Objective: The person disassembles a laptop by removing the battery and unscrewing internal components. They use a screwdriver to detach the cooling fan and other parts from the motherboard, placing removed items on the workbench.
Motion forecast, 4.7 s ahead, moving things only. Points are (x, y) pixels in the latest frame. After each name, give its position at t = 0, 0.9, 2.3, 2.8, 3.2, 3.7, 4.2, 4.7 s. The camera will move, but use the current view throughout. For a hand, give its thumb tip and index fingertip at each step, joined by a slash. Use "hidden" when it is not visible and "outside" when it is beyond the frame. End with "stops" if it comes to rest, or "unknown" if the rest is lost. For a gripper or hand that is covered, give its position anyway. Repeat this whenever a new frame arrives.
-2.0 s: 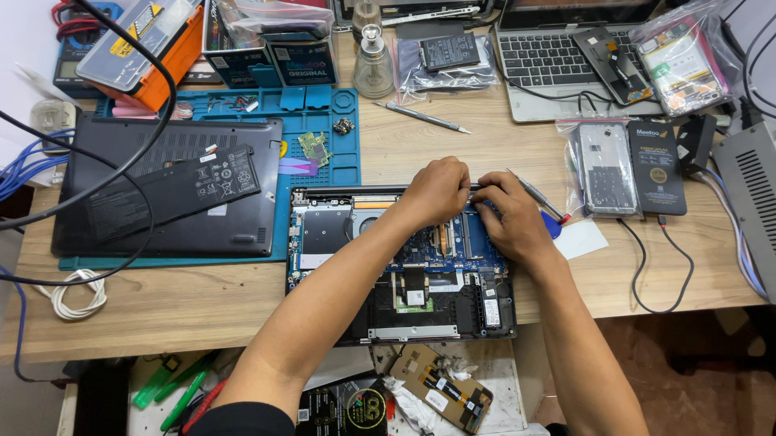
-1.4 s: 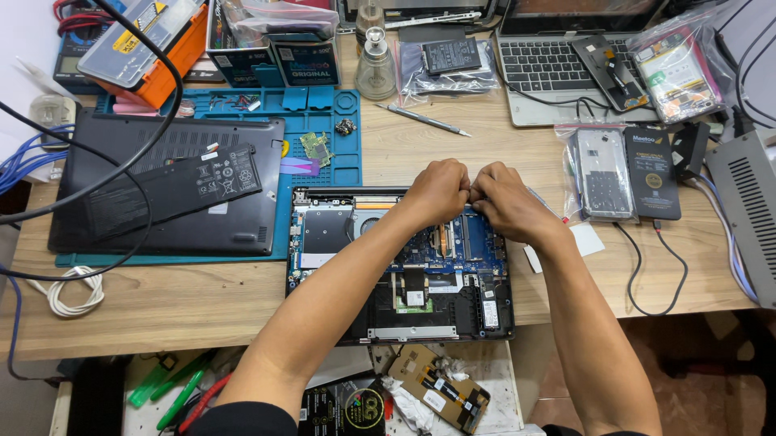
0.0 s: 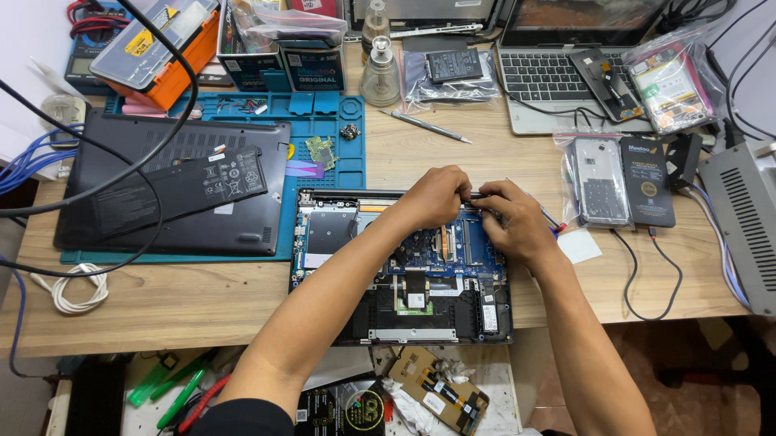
small gray precision screwdriver: (549, 218) hidden (521, 204) (535, 199) (517, 234) (520, 245) stops
left hand: (454, 196)/(465, 200) (453, 200)/(465, 207) (443, 177)/(451, 172) (292, 195)/(307, 183) (306, 209)/(305, 196) (337, 238)/(334, 241) (346, 250)/(342, 248) (350, 256)/(352, 251)
right hand: (482, 211)/(474, 206) (485, 209)/(486, 205) (533, 197)/(528, 186) (547, 206)/(550, 198) (532, 246)/(536, 233) (530, 254)/(536, 245) stops

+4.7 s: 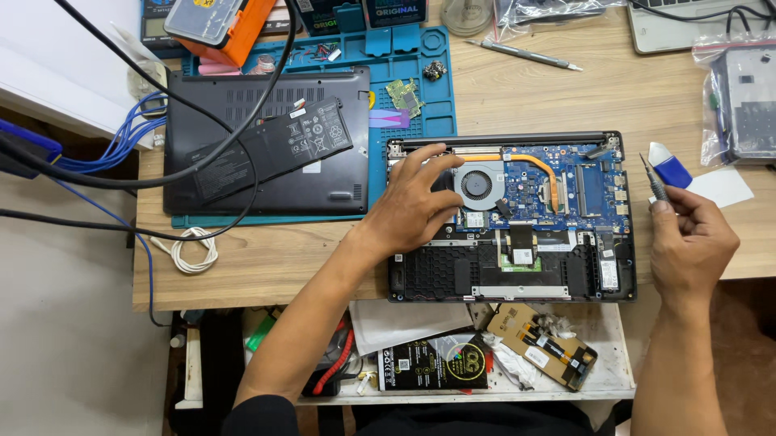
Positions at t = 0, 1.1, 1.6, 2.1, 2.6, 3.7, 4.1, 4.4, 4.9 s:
small gray precision screwdriver: (657, 187) (502, 198) (499, 199) (497, 204) (504, 204) stops
left hand: (455, 210)/(458, 205) (448, 213)/(443, 208) (444, 208)/(443, 196) (444, 206)/(449, 196) (449, 208)/(448, 197) (452, 209)/(458, 207) stops
right hand: (660, 200)/(667, 187) (516, 196)/(505, 197) stops

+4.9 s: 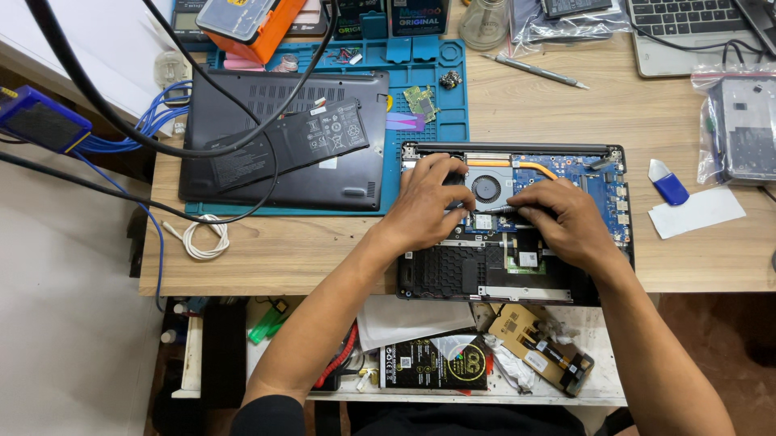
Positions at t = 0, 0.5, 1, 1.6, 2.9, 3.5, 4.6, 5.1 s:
small gray precision screwdriver: (515, 210) (524, 213) (557, 236) (568, 242) (567, 241) (570, 245) (580, 227) (475, 215)
thin black antenna cable: (474, 208) (474, 209) hidden hidden hidden hidden hidden (454, 191)
left hand: (462, 213)/(468, 212) (462, 214)/(468, 212) (467, 217)/(467, 213) (468, 211)/(468, 216) (468, 213)/(470, 215) (471, 204)/(473, 204) (463, 202)/(461, 199) (435, 203)/(435, 193)
right hand: (520, 207)/(508, 202) (530, 210)/(520, 207) (575, 245)/(567, 234) (582, 250)/(577, 237) (579, 248)/(575, 236) (578, 249)/(574, 237) (584, 240)/(598, 201) (468, 227)/(479, 217)

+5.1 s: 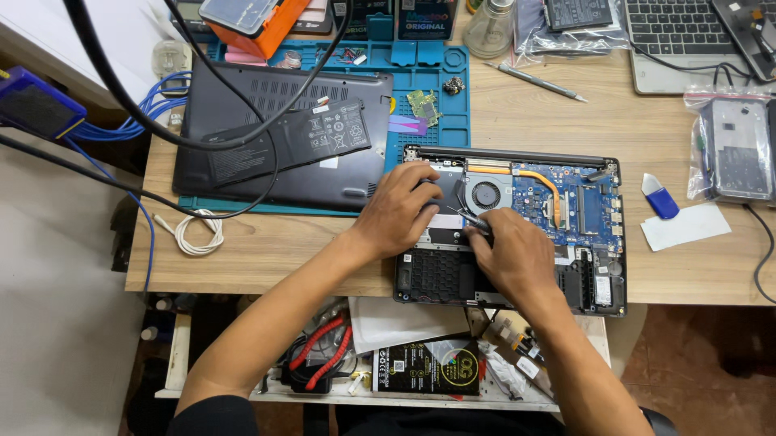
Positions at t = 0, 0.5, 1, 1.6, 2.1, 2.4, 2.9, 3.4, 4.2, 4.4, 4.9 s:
small gray precision screwdriver: (477, 222) (482, 220) (478, 214) (487, 202) (508, 218) (491, 226) (483, 220) (480, 215) (488, 201) (496, 201) (500, 197)
left hand: (438, 207)/(438, 198) (434, 207)/(433, 200) (436, 208)/(433, 201) (438, 209)/(435, 199) (456, 207)/(456, 203) (452, 205)/(456, 204) (452, 205)/(456, 203) (449, 202)/(465, 177) (457, 208)/(464, 191) (460, 205)/(462, 202) (454, 188)/(452, 187)
right hand: (470, 233)/(481, 224) (473, 221)/(481, 219) (472, 214)/(474, 210) (469, 207)/(483, 186) (489, 218)/(490, 206) (477, 226)/(477, 216) (468, 224)/(472, 219) (472, 217)/(472, 214) (471, 202)/(464, 201) (478, 203)/(467, 201) (483, 196)/(475, 192)

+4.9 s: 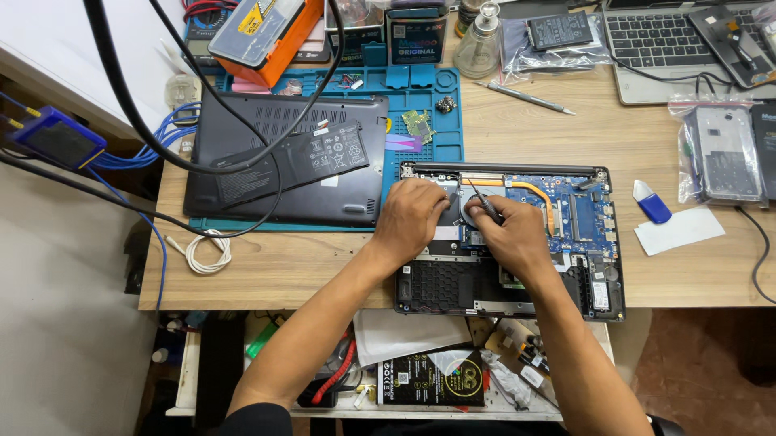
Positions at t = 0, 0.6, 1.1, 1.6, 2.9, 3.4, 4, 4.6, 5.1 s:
small gray precision screwdriver: (490, 208) (490, 211) (489, 212) (492, 208) (604, 228) (611, 234) stops
thin black antenna cable: (455, 197) (455, 189) (456, 184) (458, 179) (456, 186) hidden hidden hidden (462, 153)
left hand: (446, 202)/(445, 200) (448, 190)/(443, 192) (456, 181)/(451, 186) (453, 168)/(451, 173) (450, 189)/(449, 191) (446, 186)/(435, 197) (447, 175)/(444, 180) (452, 211)/(452, 199) (452, 173)/(446, 173)
right hand: (473, 208)/(466, 204) (473, 209)/(464, 205) (473, 210)/(466, 206) (476, 210)/(468, 204) (582, 220)/(580, 213) (587, 226)/(583, 221) stops

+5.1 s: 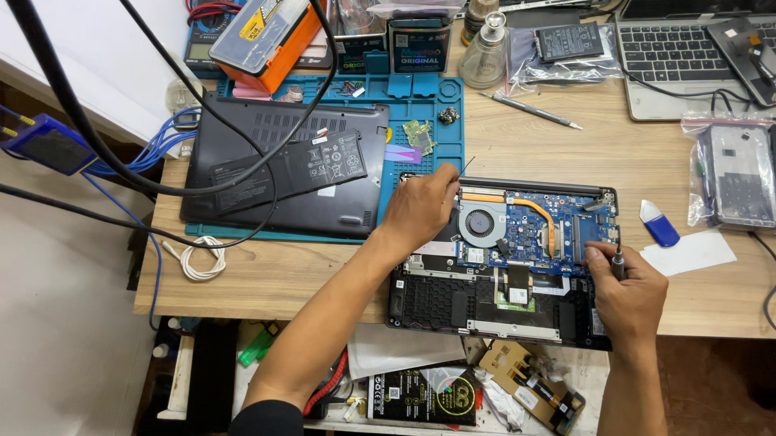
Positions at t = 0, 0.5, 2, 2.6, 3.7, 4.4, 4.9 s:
small gray precision screwdriver: (618, 260) (619, 261) (453, 171) (431, 182) (443, 170) (473, 145) (426, 179)
thin black antenna cable: (466, 167) (430, 179) (427, 193) (420, 195) (418, 195) hidden hidden
left hand: (455, 186)/(449, 187) (424, 163)/(421, 171) (404, 206)/(398, 184) (410, 213)/(396, 189) (398, 203)/(393, 189) (380, 215)/(389, 185) (389, 222)/(407, 203)
right hand: (593, 250)/(589, 242) (593, 250)/(591, 242) (439, 174)/(435, 169) (438, 188)/(430, 179) (424, 167)/(427, 165) (478, 161)/(470, 134) (434, 174)/(432, 169)

